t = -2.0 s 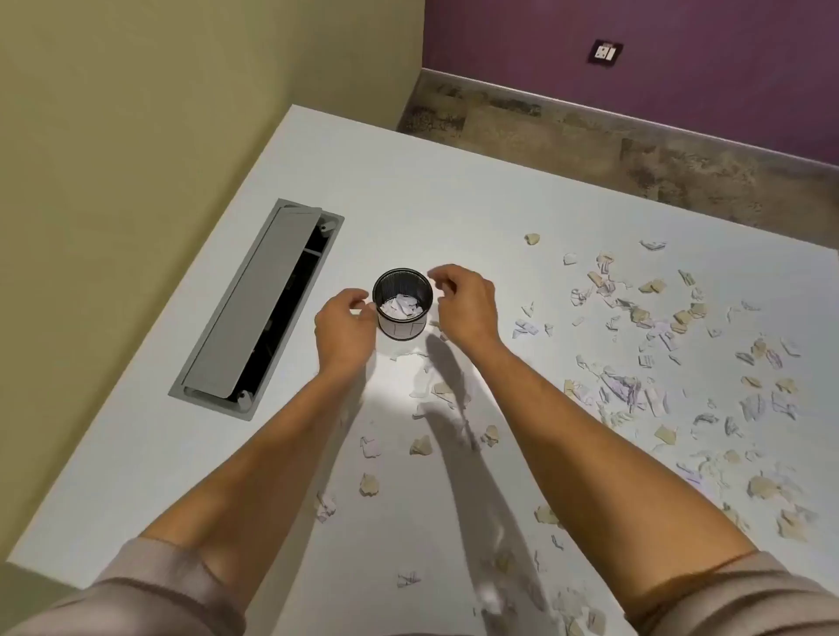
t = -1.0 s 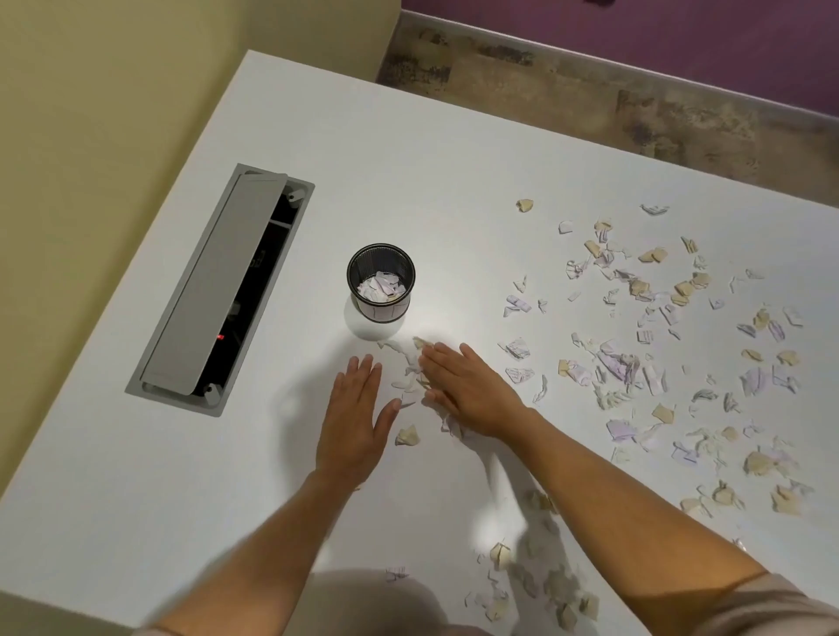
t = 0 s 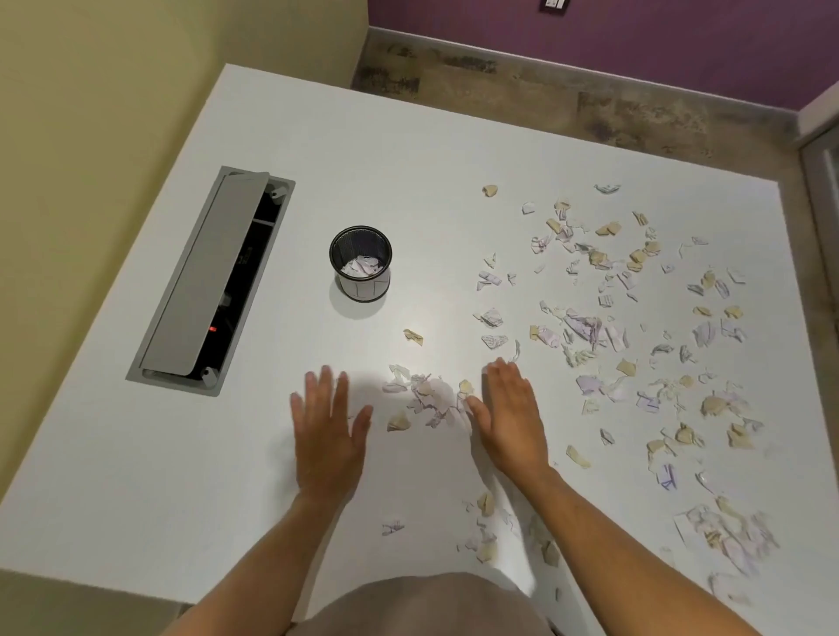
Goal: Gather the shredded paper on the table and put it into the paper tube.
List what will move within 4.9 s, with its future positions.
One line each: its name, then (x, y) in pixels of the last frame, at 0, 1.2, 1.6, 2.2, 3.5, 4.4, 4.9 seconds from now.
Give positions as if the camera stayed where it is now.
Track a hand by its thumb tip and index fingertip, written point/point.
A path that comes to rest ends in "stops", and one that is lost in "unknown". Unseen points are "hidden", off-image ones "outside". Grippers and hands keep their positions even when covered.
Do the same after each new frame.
bunch of white and yellow paper scraps: (426, 396) (432, 396) (440, 407) (423, 405) (432, 391) (416, 303) (365, 254)
left hand: (363, 406)/(340, 375) (419, 417)/(398, 376) (445, 369)/(425, 333) (421, 441)/(394, 390) (404, 393)/(415, 388) (352, 249)/(338, 231) (333, 262)/(332, 253)
right hand: (474, 394)/(490, 367) (458, 402)/(464, 377) (462, 363)/(475, 337) (451, 416)/(468, 380) (455, 368)/(453, 362) (408, 292)/(407, 284) (361, 220)/(361, 222)

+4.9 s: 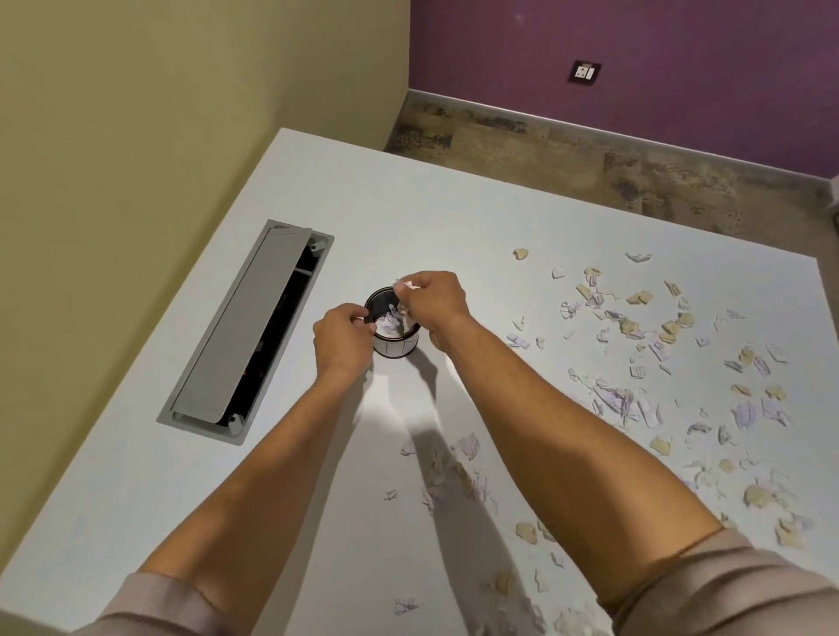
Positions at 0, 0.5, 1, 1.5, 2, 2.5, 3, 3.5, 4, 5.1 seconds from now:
small bunch of lilac and white paper scraps: (448, 472) (448, 472) (440, 481) (461, 498) (469, 500) (466, 503) (468, 469) (437, 376) (431, 361) (394, 317)
left hand: (366, 322)/(366, 312) (349, 345)/(357, 339) (435, 476)/(423, 432) (450, 522)/(422, 465) (454, 511)/(463, 484) (438, 510)/(446, 519) (442, 458)/(448, 454) (404, 322)/(403, 319) (380, 288)/(383, 303) (379, 388)/(386, 380)
right hand: (397, 285)/(396, 286) (465, 329)/(442, 317) (454, 461)/(452, 433) (505, 499)/(533, 465) (466, 513)/(480, 471) (476, 504)/(478, 512) (478, 465)/(474, 459) (440, 374)/(442, 366) (432, 357)/(432, 352) (478, 382)/(458, 367)

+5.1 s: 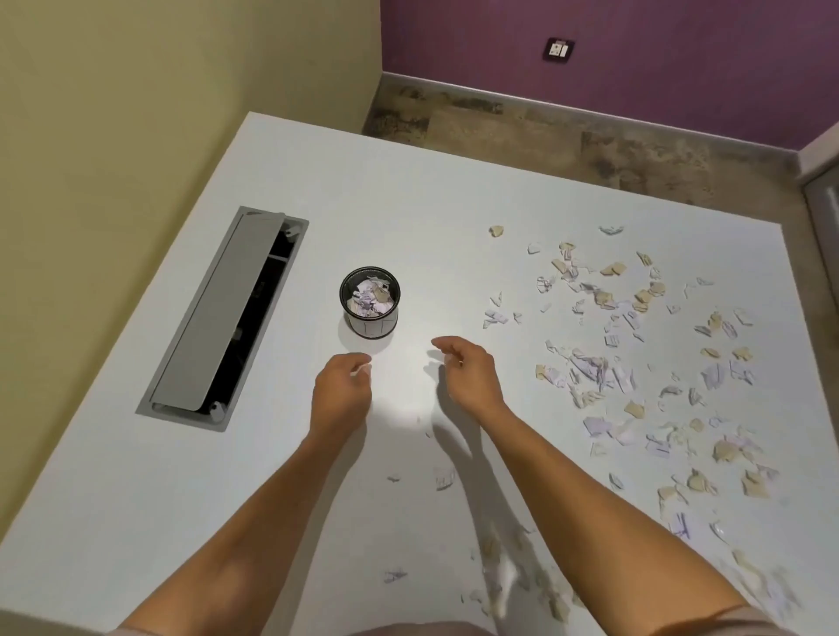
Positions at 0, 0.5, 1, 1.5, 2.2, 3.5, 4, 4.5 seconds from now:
bunch of tan and white paper scraps: (511, 577) (511, 577) (511, 577) (511, 577) (507, 590) (528, 608) (515, 608) (518, 596)
left hand: (359, 368)/(366, 360) (417, 473)/(416, 432) (422, 514)/(404, 464) (456, 527)/(453, 475) (478, 519)/(486, 477) (482, 574)/(454, 503) (497, 615)/(490, 530) (494, 605)/(502, 553)
right hand: (456, 356)/(436, 343) (435, 475)/(426, 435) (505, 485)/(528, 450) (472, 520)/(480, 473) (505, 548)/(528, 500) (521, 587)/(561, 534) (507, 591)/(521, 535) (510, 601)/(507, 554)

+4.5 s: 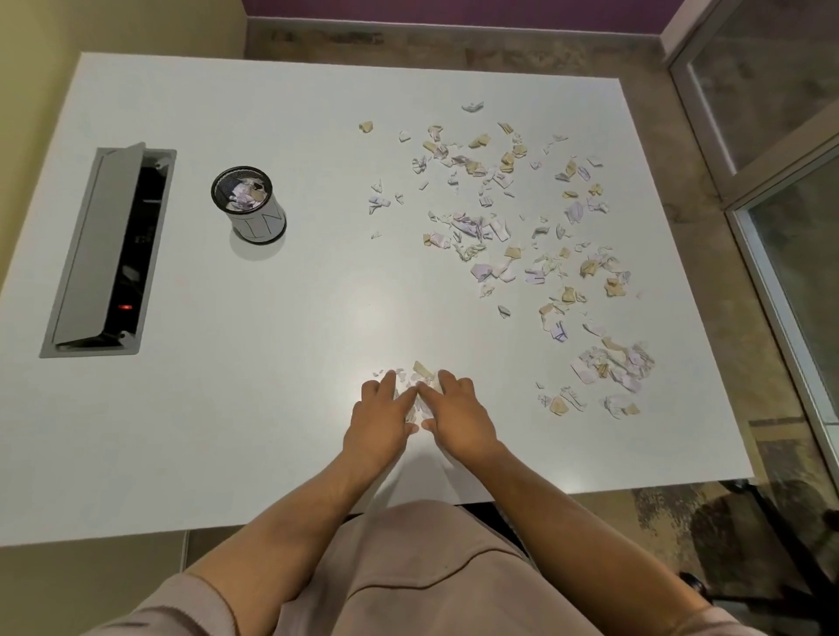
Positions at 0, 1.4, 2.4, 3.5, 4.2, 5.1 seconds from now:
bunch of tan and white paper scraps: (416, 391) (339, 288) (250, 170) (254, 176) (261, 188) hidden
left hand: (414, 422)/(415, 383) (329, 298)/(325, 289) (229, 186)/(237, 171) (253, 192)/(262, 196) (248, 194)/(252, 202) (263, 216)/(263, 224)
right hand: (428, 416)/(419, 384) (358, 293)/(360, 288) (273, 190)/(276, 183) (283, 186)/(258, 183) (276, 194)/(266, 178) (277, 200)/(270, 181)

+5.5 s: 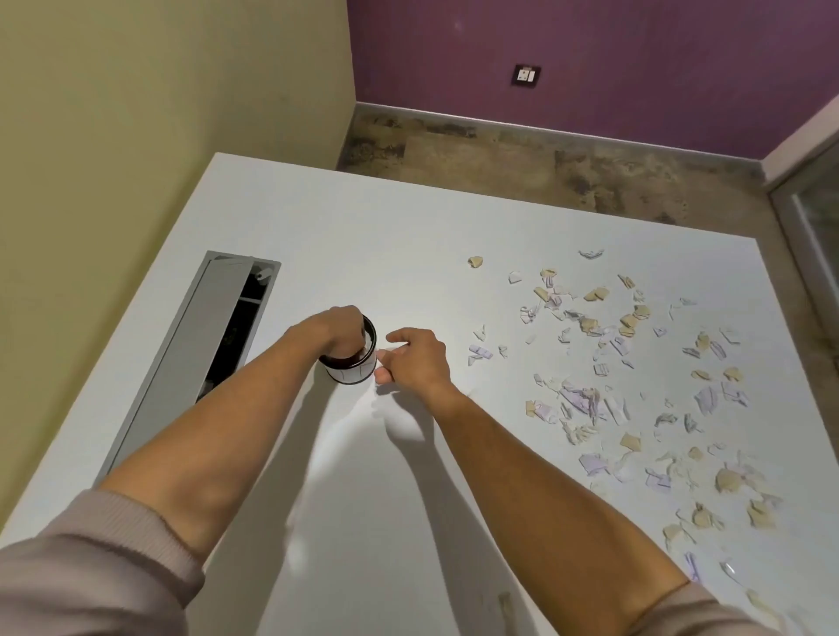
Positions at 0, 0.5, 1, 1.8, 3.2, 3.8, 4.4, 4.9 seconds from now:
large bunch of pale paper scraps: (763, 628) (763, 628) (763, 628) (763, 628) (726, 614) outside (637, 635) (626, 631)
left hand: (347, 336)/(349, 346) (377, 356)/(383, 340) (485, 562)/(478, 511) outside/(536, 623) outside/(588, 616) outside/(592, 616) outside/(653, 635) outside
right hand: (388, 363)/(390, 344) (468, 436)/(457, 422) (587, 597)/(585, 561) outside outside/(828, 629) outside/(676, 623) outside/(662, 627) outside

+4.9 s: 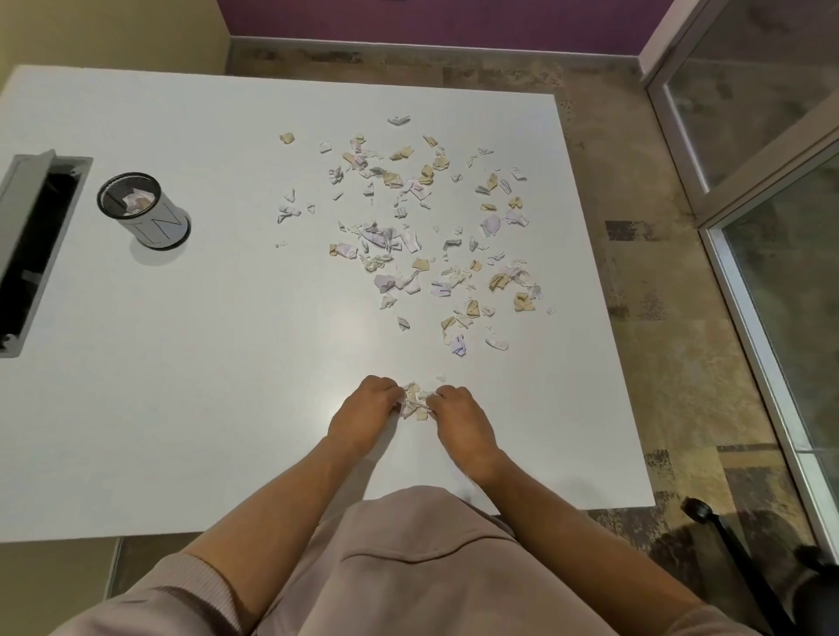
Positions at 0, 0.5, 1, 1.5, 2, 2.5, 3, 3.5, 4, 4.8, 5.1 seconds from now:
large bunch of pale paper scraps: (416, 401) (407, 394) (331, 333) (163, 237) (110, 178) (117, 186) (145, 191) (150, 197) (149, 199) (142, 196) hidden
left hand: (394, 403)/(399, 404) (381, 397)/(391, 398) (315, 340)/(320, 329) (153, 245)/(150, 239) (104, 178)/(101, 178) (98, 183)/(103, 165) (130, 199)/(141, 204) (135, 203)/(136, 206) (136, 203)/(143, 212) (118, 191)/(136, 195) (101, 173)/(122, 172)
right hand: (436, 408)/(427, 399) (429, 395)/(424, 390) (355, 337)/(352, 326) (172, 240)/(172, 233) (116, 178)/(121, 177) (124, 180)/(113, 167) (142, 197)/(140, 187) (152, 201)/(141, 191) (146, 201)/(148, 180) (144, 197)/(155, 175) (190, 203)/(190, 201)

